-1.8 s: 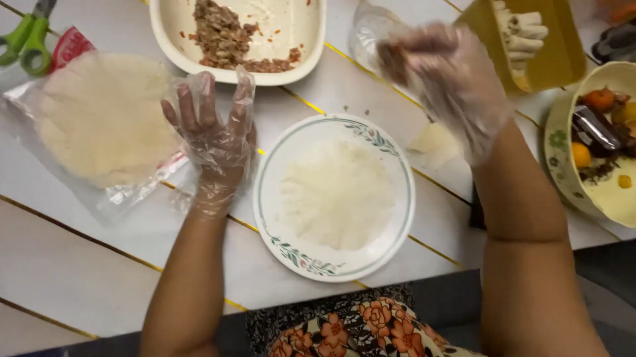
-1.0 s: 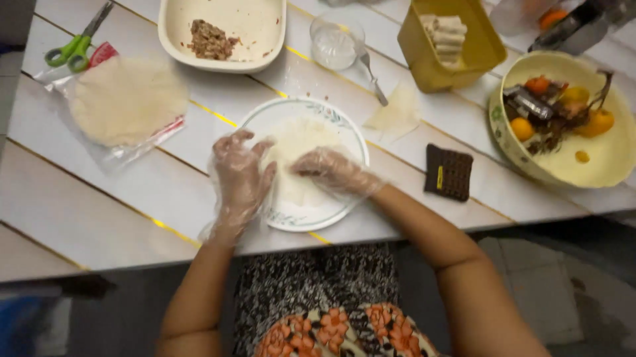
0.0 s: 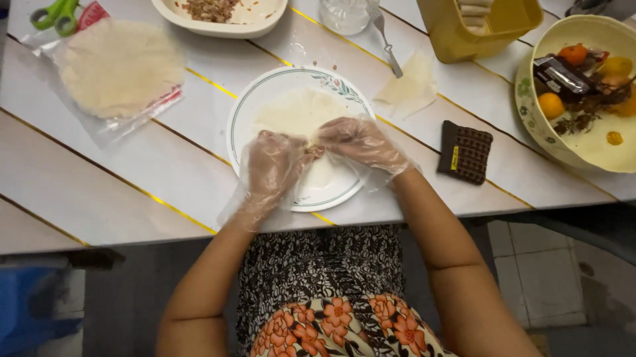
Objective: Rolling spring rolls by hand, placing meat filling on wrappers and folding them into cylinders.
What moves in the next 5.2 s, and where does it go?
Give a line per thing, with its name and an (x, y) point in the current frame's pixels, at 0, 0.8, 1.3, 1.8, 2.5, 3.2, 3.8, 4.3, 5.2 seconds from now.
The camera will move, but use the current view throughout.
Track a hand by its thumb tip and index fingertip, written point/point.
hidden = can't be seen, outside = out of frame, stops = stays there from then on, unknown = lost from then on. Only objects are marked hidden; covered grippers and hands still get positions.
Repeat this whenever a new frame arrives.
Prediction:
left hand: (316, 160)/(311, 153) (312, 157)/(309, 159) (314, 158)/(312, 154) (312, 165)/(316, 149) (311, 159)/(313, 154) (306, 161)/(308, 154) (309, 161)/(307, 154) (312, 162)/(310, 154) (303, 160)/(304, 148)
right hand: (325, 148)/(317, 136) (314, 166)/(311, 154) (313, 162)/(309, 151) (327, 161)/(319, 150) (318, 161)/(312, 150) (324, 158)/(317, 146) (319, 161)/(310, 152) (313, 153)/(309, 144) (314, 160)/(309, 151)

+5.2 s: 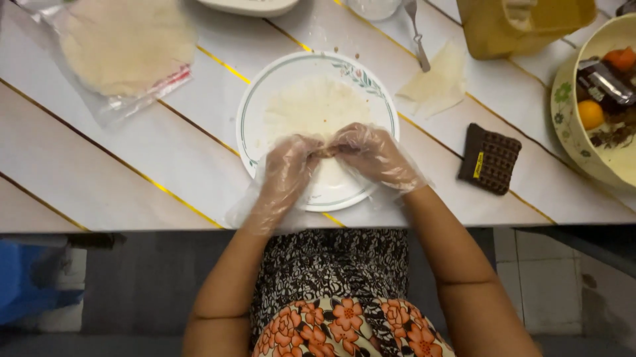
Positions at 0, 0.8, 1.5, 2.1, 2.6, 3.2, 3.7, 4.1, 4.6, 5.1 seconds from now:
left hand: (319, 157)/(321, 144) (314, 161)/(316, 145) (321, 161)/(321, 150) (322, 159)/(319, 149) (322, 151)/(326, 148) (304, 155)/(318, 158) (304, 154)/(318, 154) (306, 143)/(322, 148) (324, 157)/(331, 154) (253, 137)/(244, 119)
right hand: (333, 158)/(328, 148) (334, 160)/(329, 147) (334, 160)/(332, 149) (337, 147)/(333, 140) (328, 158)/(323, 147) (318, 168)/(316, 156) (324, 164)/(321, 152) (327, 152)/(329, 135) (333, 158)/(326, 151) (278, 174)/(276, 165)

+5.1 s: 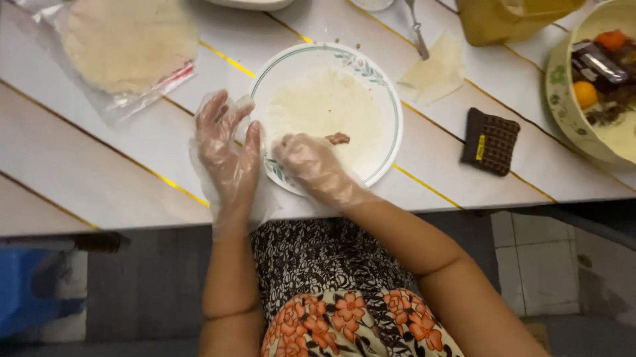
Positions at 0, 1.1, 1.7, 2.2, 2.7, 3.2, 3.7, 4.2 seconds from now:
thin pale spring roll wrapper: (327, 121) (339, 118) (354, 123) (349, 126) (331, 120) (329, 115) (333, 120) (333, 120)
left hand: (260, 123)/(251, 105) (305, 137)/(315, 117) (349, 89)/(360, 77) (338, 85)/(347, 82) (316, 89)/(324, 85) (304, 93)/(310, 88) (275, 127)/(286, 109) (305, 161)/(321, 130)
right hand: (283, 162)/(281, 153) (343, 146)/(331, 141) (391, 130)/(383, 114) (373, 130)/(379, 93) (344, 149)/(342, 120) (337, 162)/(335, 132) (365, 41)/(365, 24) (386, 21)/(369, 39)

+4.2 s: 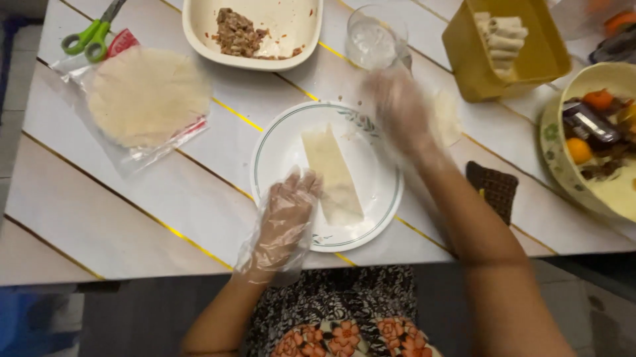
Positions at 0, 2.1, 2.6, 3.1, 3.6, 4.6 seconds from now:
left hand: (305, 207)/(321, 177) (298, 181)/(291, 188) (304, 202)/(315, 188) (300, 199)/(307, 191) (306, 198)/(310, 195) (307, 193)/(305, 180)
right hand: (382, 80)/(367, 92) (355, 185)/(321, 171) (358, 167)/(333, 158) (369, 151)/(333, 138) (361, 138)/(332, 132) (358, 181)/(330, 175)

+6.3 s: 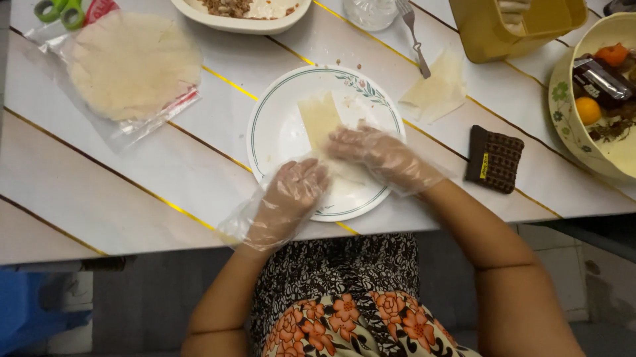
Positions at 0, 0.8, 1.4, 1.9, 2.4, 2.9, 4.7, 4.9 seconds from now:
thin pale spring roll wrapper: (327, 139) (327, 139) (329, 141) (327, 139) (328, 138) (328, 137) (320, 124) (320, 122)
left hand: (318, 188)/(324, 180) (326, 181)/(324, 178) (330, 176)/(324, 162) (332, 162)/(322, 167) (327, 157)/(320, 157) (327, 159)/(318, 158) (315, 140)/(307, 150) (315, 128)/(304, 137)
right hand: (354, 155)/(324, 146) (359, 163)/(339, 166) (354, 163)/(349, 160) (342, 154)/(347, 145) (353, 146)/(349, 127) (342, 167)/(336, 158) (330, 143)/(325, 136) (326, 136)/(321, 129)

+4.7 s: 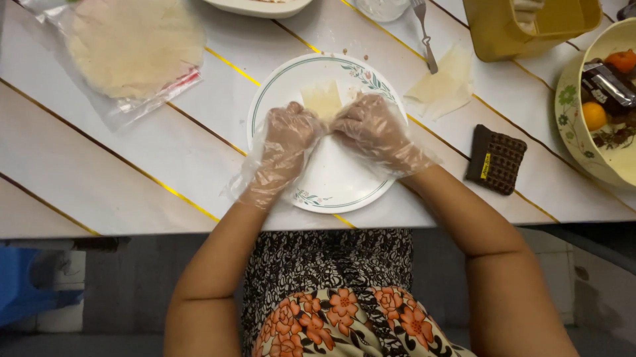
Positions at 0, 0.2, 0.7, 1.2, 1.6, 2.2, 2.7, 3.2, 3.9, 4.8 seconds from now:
thin pale spring roll wrapper: (324, 112) (324, 110) (324, 102) (323, 100) (321, 93) (325, 97) (330, 98) (325, 100) (318, 104) hidden
left hand: (318, 130)/(308, 139) (318, 117)/(306, 126) (312, 118)/(308, 121) (302, 107)/(318, 112) (277, 83)/(293, 82) (318, 104)/(310, 93) (328, 100)/(325, 86) (326, 105)/(323, 89) (321, 107)/(320, 96) (327, 102)/(328, 92)
right hand: (332, 132)/(328, 125) (329, 126)/(324, 118) (326, 119)/(326, 111) (346, 95)/(336, 103) (323, 91)/(320, 80) (333, 106)/(325, 86) (339, 93)/(333, 83) (335, 106)/(332, 87) (334, 106)/(322, 98) (337, 125)/(327, 106)

